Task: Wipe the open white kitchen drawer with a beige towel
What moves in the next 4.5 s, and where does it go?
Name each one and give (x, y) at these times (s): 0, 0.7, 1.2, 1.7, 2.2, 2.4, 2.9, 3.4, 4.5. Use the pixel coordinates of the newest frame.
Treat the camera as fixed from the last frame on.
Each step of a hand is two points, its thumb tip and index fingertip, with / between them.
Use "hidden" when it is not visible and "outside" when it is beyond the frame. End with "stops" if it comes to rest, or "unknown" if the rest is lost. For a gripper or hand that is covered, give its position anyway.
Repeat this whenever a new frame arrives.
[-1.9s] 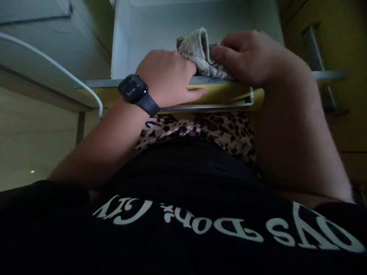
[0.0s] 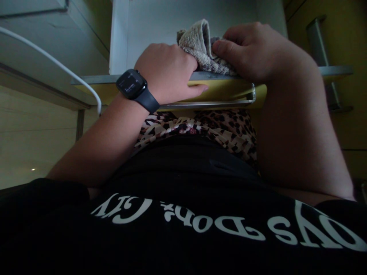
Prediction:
beige towel: (203, 49) (203, 49) (203, 49) (203, 51) (202, 50) (202, 51) (202, 52) (200, 54) (200, 62)
left hand: (205, 86)/(184, 72) (205, 87)/(184, 72) (205, 87)/(185, 73) (205, 86)/(186, 75) (203, 87)/(184, 75) (203, 87)/(184, 76) (205, 88)/(186, 78) (205, 88)/(185, 78) (205, 90)/(183, 85)
right hand: (214, 47)/(220, 59) (213, 47)/(220, 61) (212, 47)/(220, 62) (215, 46)/(220, 61) (210, 45)/(220, 62) (208, 40)/(220, 61) (209, 42)/(221, 62) (210, 47)/(219, 62) (209, 53)/(214, 66)

